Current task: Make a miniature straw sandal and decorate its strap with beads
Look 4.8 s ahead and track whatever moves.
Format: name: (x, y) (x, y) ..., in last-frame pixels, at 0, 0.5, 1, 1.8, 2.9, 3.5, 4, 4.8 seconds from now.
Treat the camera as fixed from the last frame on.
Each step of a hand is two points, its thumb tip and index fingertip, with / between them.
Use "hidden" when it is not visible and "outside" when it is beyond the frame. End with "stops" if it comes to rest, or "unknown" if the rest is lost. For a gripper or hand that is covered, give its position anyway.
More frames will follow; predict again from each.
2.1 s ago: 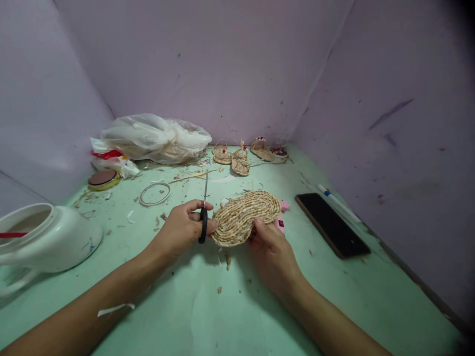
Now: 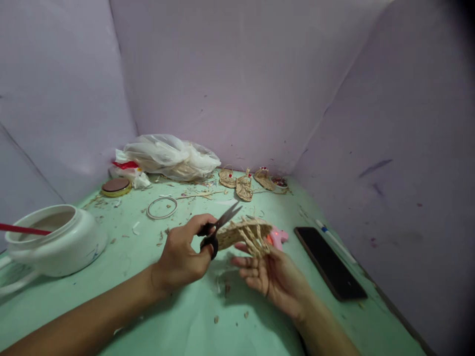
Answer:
black-handled scissors: (216, 228) (217, 243) (228, 245) (215, 231) (222, 227) (231, 253) (230, 254) (228, 260)
woven straw sandal with wide strap: (243, 235) (247, 246) (256, 259) (250, 238) (248, 260) (281, 241) (269, 249) (261, 257)
left hand: (207, 242)/(216, 226) (205, 249)/(216, 236) (217, 260)/(227, 243) (230, 241)/(221, 228) (232, 244)/(226, 227) (217, 268)/(235, 247) (210, 267)/(231, 243) (202, 268)/(229, 252)
right hand: (254, 237)/(238, 249) (265, 243)/(265, 230) (254, 264)/(243, 253) (265, 260)/(254, 231) (241, 264)/(236, 250) (273, 235)/(273, 220) (265, 240)/(260, 227) (257, 249)/(249, 234)

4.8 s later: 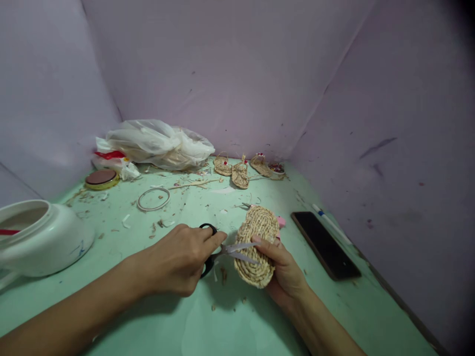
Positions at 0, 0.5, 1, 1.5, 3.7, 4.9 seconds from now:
black-handled scissors: (223, 249) (222, 251) (220, 247) (223, 246) (184, 205) (190, 218)
woven straw sandal with wide strap: (257, 245) (258, 246) (264, 240) (261, 242) (223, 218) (230, 225)
left hand: (197, 259)/(224, 241) (195, 260)/(225, 240) (198, 259)/(217, 255) (201, 252)/(224, 231) (201, 211)/(194, 207) (210, 224)/(198, 215)
right hand: (253, 238)/(245, 222) (250, 240)/(245, 230) (258, 232)/(254, 225) (255, 235)/(252, 229) (275, 218)/(265, 218) (260, 227)/(251, 239)

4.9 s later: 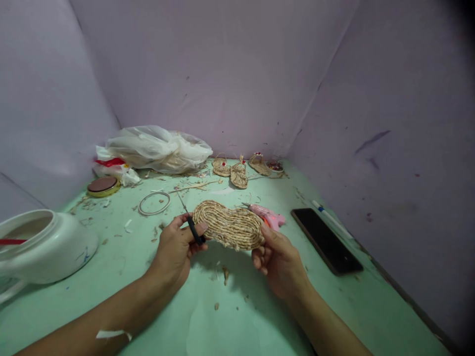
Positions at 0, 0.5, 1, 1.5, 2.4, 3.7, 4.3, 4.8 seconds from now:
black-handled scissors: (190, 221) (224, 240) (224, 244) (222, 244) (225, 244) (221, 240) (225, 244) (227, 249)
woven straw sandal with wide strap: (229, 225) (244, 223) (237, 227) (240, 227) (243, 227) (244, 219) (240, 221) (239, 223)
left hand: (209, 225)/(197, 217) (208, 255)/(221, 231) (212, 264)/(216, 242) (204, 263)/(214, 240) (200, 269)/(215, 255) (207, 258)/(218, 225) (210, 265)/(219, 238) (214, 269)/(219, 250)
right hand: (257, 225)/(250, 238) (260, 224)/(262, 227) (252, 229)/(254, 233) (251, 228)/(254, 234) (253, 229)/(256, 237) (261, 222)/(261, 225) (252, 227)/(251, 233) (249, 229)/(244, 235)

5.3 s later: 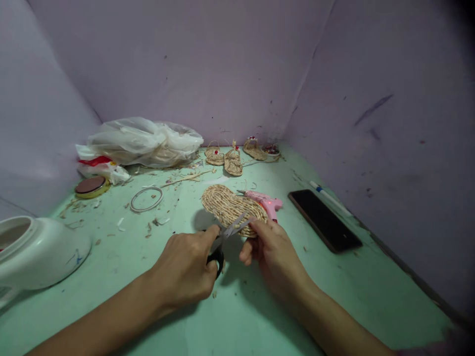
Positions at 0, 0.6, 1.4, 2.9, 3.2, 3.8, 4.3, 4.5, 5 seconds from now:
black-handled scissors: (223, 236) (215, 233) (223, 238) (221, 238) (223, 239) (207, 235) (209, 236) (212, 236) (214, 238)
left hand: (207, 259)/(218, 249) (201, 249)/(215, 215) (201, 258)/(221, 221) (195, 264)/(216, 211) (195, 259)/(217, 213) (192, 244)/(211, 218) (192, 245)/(211, 226) (192, 249)/(212, 227) (195, 256)/(209, 238)
right hand: (246, 215)/(247, 224) (252, 209)/(245, 208) (246, 216)/(241, 222) (247, 216)/(238, 220) (250, 213)/(243, 217) (260, 207)/(258, 211) (256, 210)/(254, 215) (249, 213)/(247, 221) (245, 215)/(244, 228)

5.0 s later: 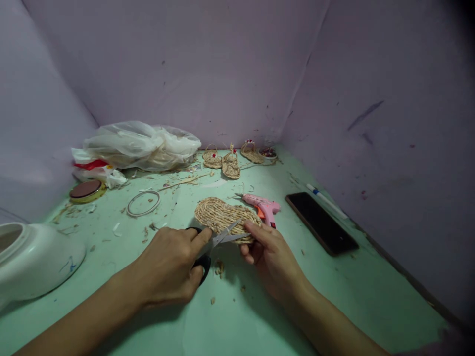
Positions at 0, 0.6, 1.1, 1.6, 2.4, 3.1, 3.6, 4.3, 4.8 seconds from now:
black-handled scissors: (212, 242) (158, 194) (154, 210) (171, 217) (211, 235) (211, 235) (210, 232) (158, 216) (151, 220)
woven straw sandal with wide strap: (228, 220) (230, 217) (213, 230) (219, 237) (227, 243) (223, 249) (222, 251) (206, 248) (213, 238)
left hand: (193, 261)/(207, 243) (153, 205)/(157, 204) (143, 222)/(150, 217) unknown
right hand: (243, 219)/(242, 233) (249, 217)/(249, 220) (234, 234)/(239, 241) (232, 233)/(232, 238) (229, 234)/(226, 221) (226, 238)/(222, 243) (226, 239)/(220, 229) (227, 233)/(231, 226) (227, 235)/(232, 224)

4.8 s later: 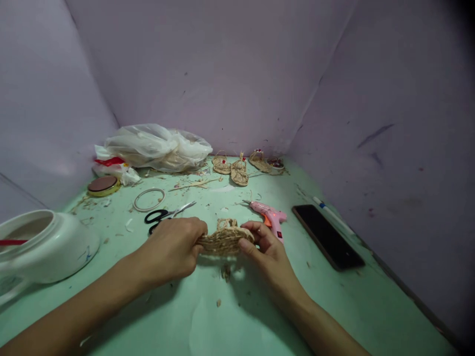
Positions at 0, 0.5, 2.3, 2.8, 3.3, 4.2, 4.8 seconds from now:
woven straw sandal with wide strap: (224, 240) (234, 236) (195, 208) (176, 188) (223, 259) (226, 260) (222, 250)
left hand: (196, 245)/(199, 248) (222, 266)/(220, 260) (188, 207)/(184, 203) (168, 189)/(162, 183) (214, 243)/(214, 228) (212, 238)/(212, 237) (202, 243)/(200, 252)
right hand: (239, 238)/(243, 228) (252, 223)/(243, 224) (228, 270)/(223, 265) (203, 317)/(185, 324) (247, 232)/(247, 227) (235, 239)/(232, 237) (219, 277)/(232, 264)

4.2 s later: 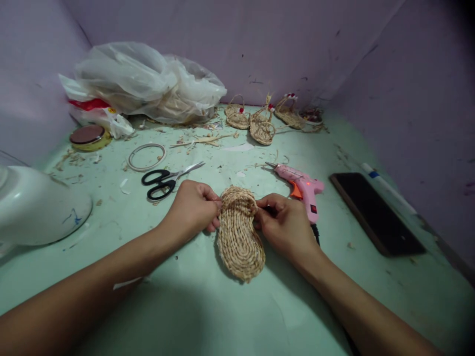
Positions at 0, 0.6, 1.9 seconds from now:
woven straw sandal with wide strap: (240, 232) (236, 223) (242, 222)
left hand: (222, 207)/(223, 207) (211, 213)/(208, 223) (229, 234)/(238, 190)
right hand: (252, 209)/(247, 206) (232, 254)/(248, 240) (244, 240)/(253, 211)

